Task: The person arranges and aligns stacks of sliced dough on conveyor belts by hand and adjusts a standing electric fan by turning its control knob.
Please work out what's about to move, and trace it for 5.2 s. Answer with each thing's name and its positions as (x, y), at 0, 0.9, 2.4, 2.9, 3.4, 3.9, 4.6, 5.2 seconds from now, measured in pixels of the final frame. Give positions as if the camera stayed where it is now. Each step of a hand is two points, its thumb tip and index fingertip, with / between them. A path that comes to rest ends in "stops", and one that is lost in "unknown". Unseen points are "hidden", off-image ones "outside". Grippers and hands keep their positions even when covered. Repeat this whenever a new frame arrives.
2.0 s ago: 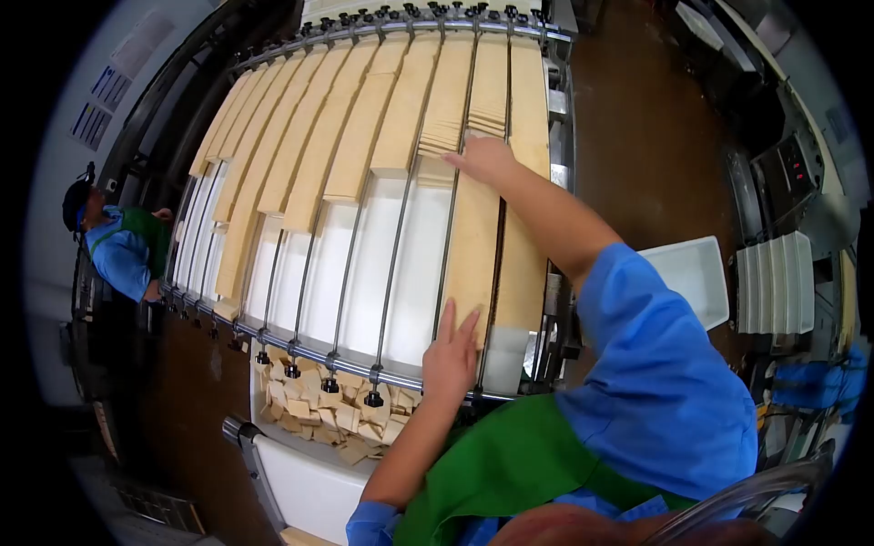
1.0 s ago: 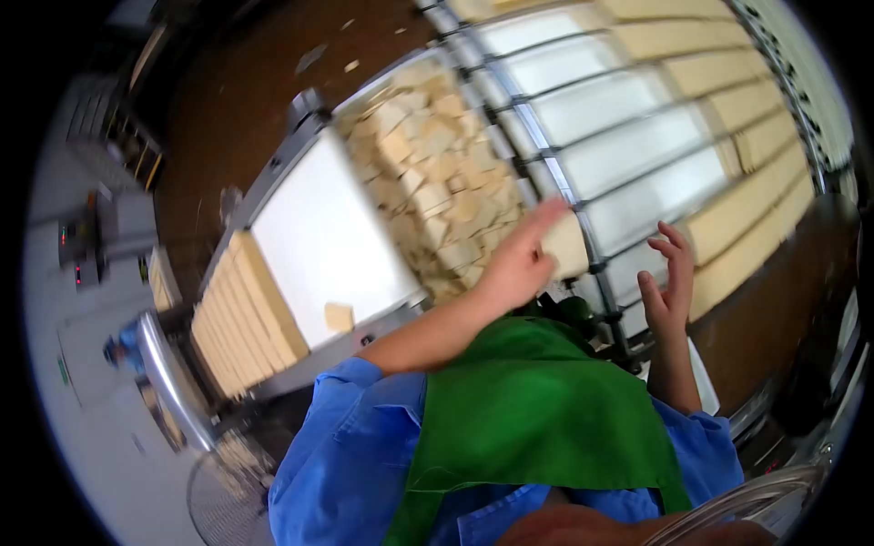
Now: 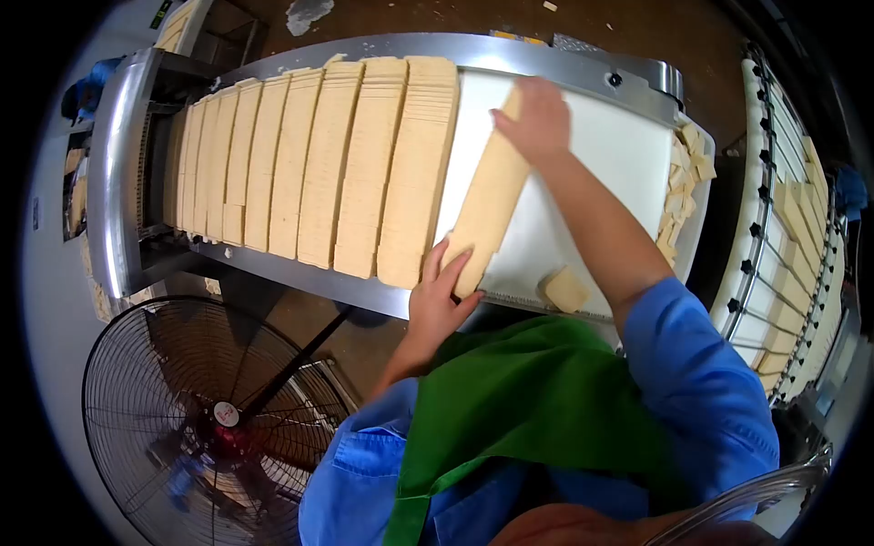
stack of sliced dough: (492, 191) (645, 262) (766, 379) stops
stack of sliced dough: (418, 171) (418, 171) (418, 171) (418, 171) (476, 197) (588, 225) (756, 343) (774, 353)
left hand: (478, 293)/(468, 250) (557, 273)/(558, 224) (726, 369)/(748, 357) (531, 324)/(527, 280) (479, 322)/(464, 276) (512, 270)/(512, 209) (745, 365)/(762, 359) (714, 336)/(738, 294)
right hand: (495, 113)/(521, 82) (651, 254)/(671, 221) (731, 406)/(750, 390) (695, 313)/(728, 271) (466, 102)/(483, 70) (642, 255)/(674, 210) (773, 337)/(775, 340) (735, 370)/(756, 354)

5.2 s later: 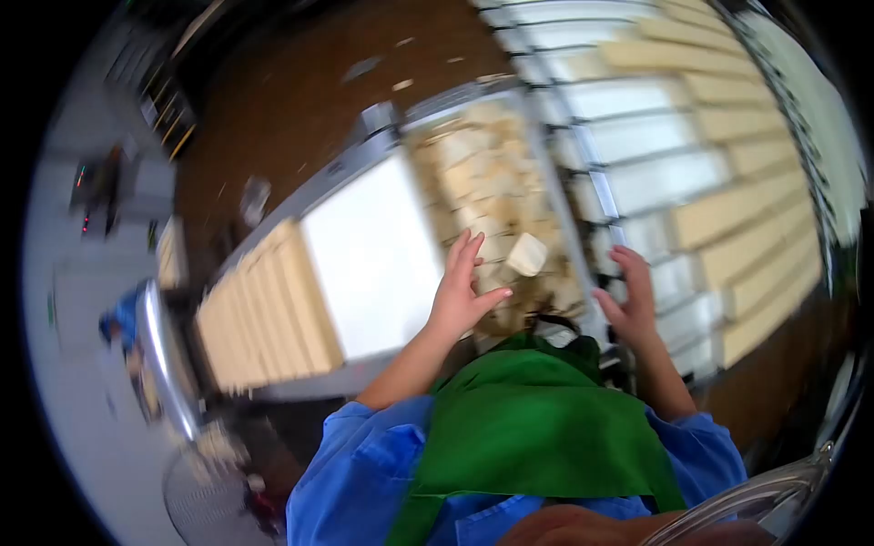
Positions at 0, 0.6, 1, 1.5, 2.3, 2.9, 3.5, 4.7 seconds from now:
stack of sliced dough: (306, 293) (306, 296) (326, 291) (397, 276) (696, 179) stops
stack of sliced dough: (283, 303) (283, 303) (283, 303) (283, 303) (283, 303) (300, 299) (310, 305) (615, 137)
left hand: (501, 287)/(480, 234) (329, 370)/(307, 345) (333, 368)/(316, 339) (370, 320)/(340, 288) (614, 201)/(629, 170) (342, 379)/(314, 348) (317, 373)/(302, 352) (543, 162)/(540, 111)
right hand: (597, 294)/(611, 255) (275, 260)/(263, 234) (302, 240)/(309, 216) (435, 288)/(433, 227) (629, 174)/(646, 143) (396, 234)/(382, 193) (284, 259)/(280, 232) (657, 109)/(670, 119)

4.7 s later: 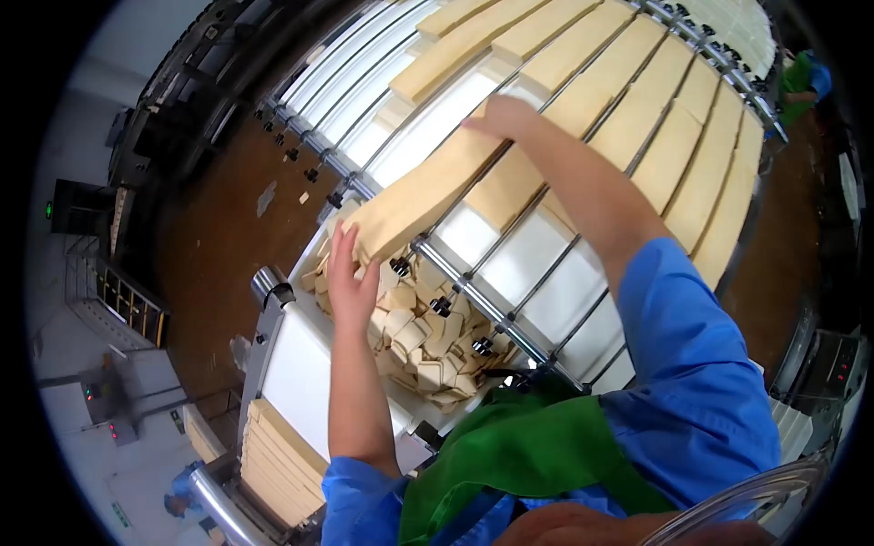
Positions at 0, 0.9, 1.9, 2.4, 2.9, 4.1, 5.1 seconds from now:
stack of sliced dough: (426, 187) (462, 155) (462, 155) (462, 155) (462, 155) hidden hidden
stack of sliced dough: (288, 446) (288, 446) (311, 427) (317, 294) (408, 136) hidden (344, 289)
stack of sliced dough: (280, 463) (280, 463) (280, 463) (280, 463) (280, 463) (290, 451) (319, 431)
left hand: (374, 261)/(342, 224) (341, 481)/(316, 476) (334, 468)/(303, 460) (325, 354)/(284, 351) (364, 205)/(340, 168) (336, 489)/(308, 485) (332, 463)/(301, 451)
right hand: (462, 117)/(490, 109) (301, 342)/(276, 330) (295, 396)/(296, 364) (348, 258)/(329, 212) (442, 69)/(477, 58) (267, 428)/(241, 413) (331, 436)/(302, 390)

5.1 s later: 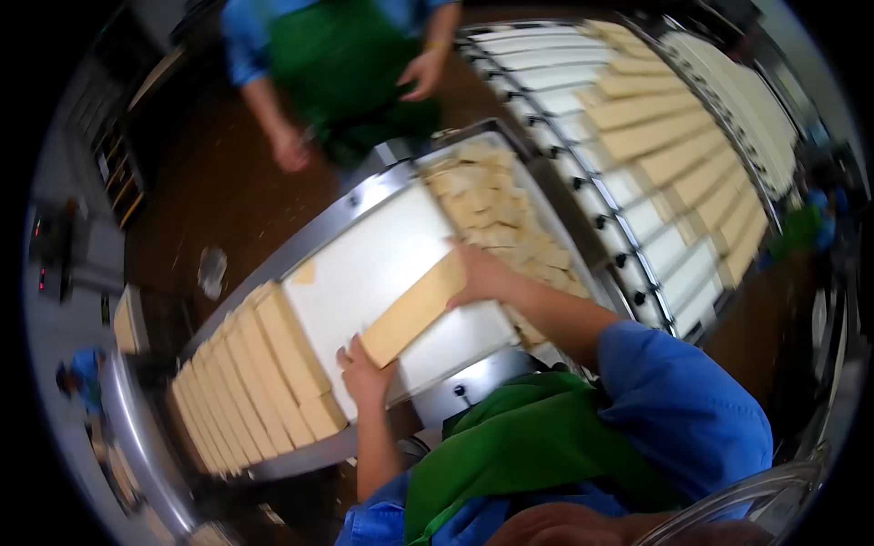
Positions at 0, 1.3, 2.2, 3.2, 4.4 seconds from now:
stack of sliced dough: (414, 307) (706, 309) (723, 282) (723, 282) hidden
stack of sliced dough: (269, 375) (269, 375) (269, 375) (269, 375) (311, 351)
small bunch of dough slices: hidden (682, 343) (650, 318) hidden hidden
left hand: (391, 364)/(353, 337) (682, 336)/(681, 318) (644, 319)/(639, 269) (417, 395)/(411, 382) (344, 418)/(330, 400)
right hand: (450, 305)/(447, 239) (726, 290)/(738, 274) (687, 341)/(687, 319) (677, 330)/(685, 308) (292, 297)/(293, 269)

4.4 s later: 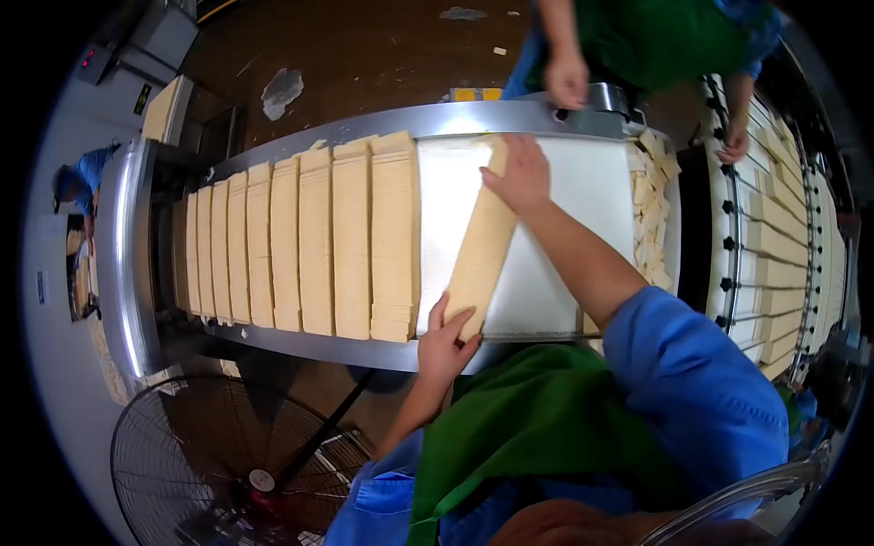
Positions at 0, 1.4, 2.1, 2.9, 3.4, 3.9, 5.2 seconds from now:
stack of sliced dough: (481, 246) (766, 376) (781, 360) hidden hidden hidden hidden
stack of sliced dough: (352, 239) (352, 239) (352, 239) (375, 255) (528, 254) (691, 314) (767, 342)
left hand: (476, 337)/(472, 311) (726, 382)/(738, 378) (656, 333)/(654, 284) (401, 341)/(382, 316) (469, 322)/(459, 278) (620, 312)/(635, 280) (669, 342)/(663, 291)
right hand: (485, 172)/(504, 144) (764, 347)/(773, 345) (731, 339)/(758, 315) (343, 190)/(351, 157) (571, 206)/(606, 180) (709, 341)/(743, 313) (727, 339)/(753, 320)

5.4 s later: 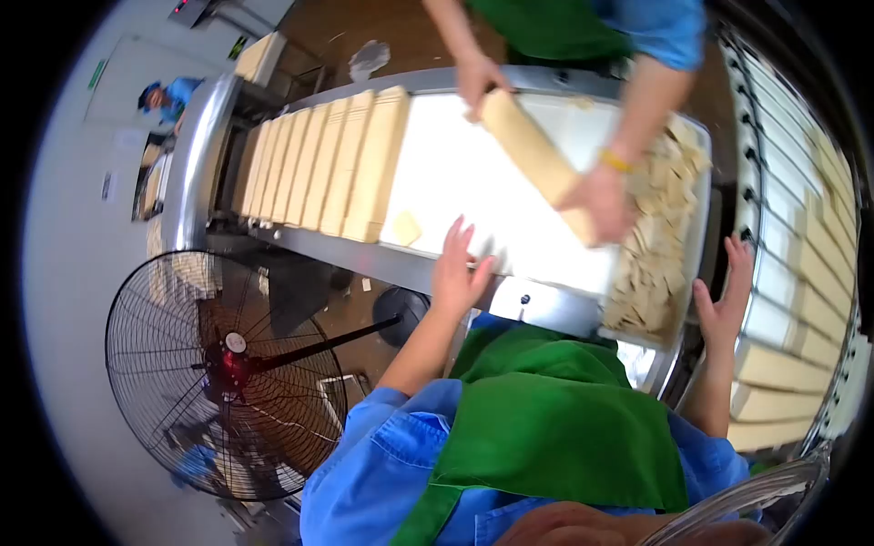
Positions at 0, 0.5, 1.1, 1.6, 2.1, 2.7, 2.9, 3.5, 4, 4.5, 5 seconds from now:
stack of sliced dough: (377, 164) (372, 166) (472, 163) (489, 174) (705, 277) (763, 311) (768, 319) (782, 328) stops
left hand: (489, 259)/(471, 227) (370, 228)/(349, 210) (425, 212)/(404, 173) (443, 213)/(425, 168) (634, 266)/(645, 219) (732, 325)/(760, 303) (741, 325)/(769, 308) (610, 290)/(606, 232) (390, 345)/(359, 311) unknown
right hand: (700, 280)/(730, 240) (363, 118)/(365, 87) (513, 116)/(539, 92) (539, 192)/(540, 134) (738, 314)/(775, 291) (788, 304)/(796, 311) (793, 311)/(806, 312) (742, 301)/(755, 276) (698, 278)/(708, 256) (689, 278)/(707, 261) (692, 283)/(708, 270)

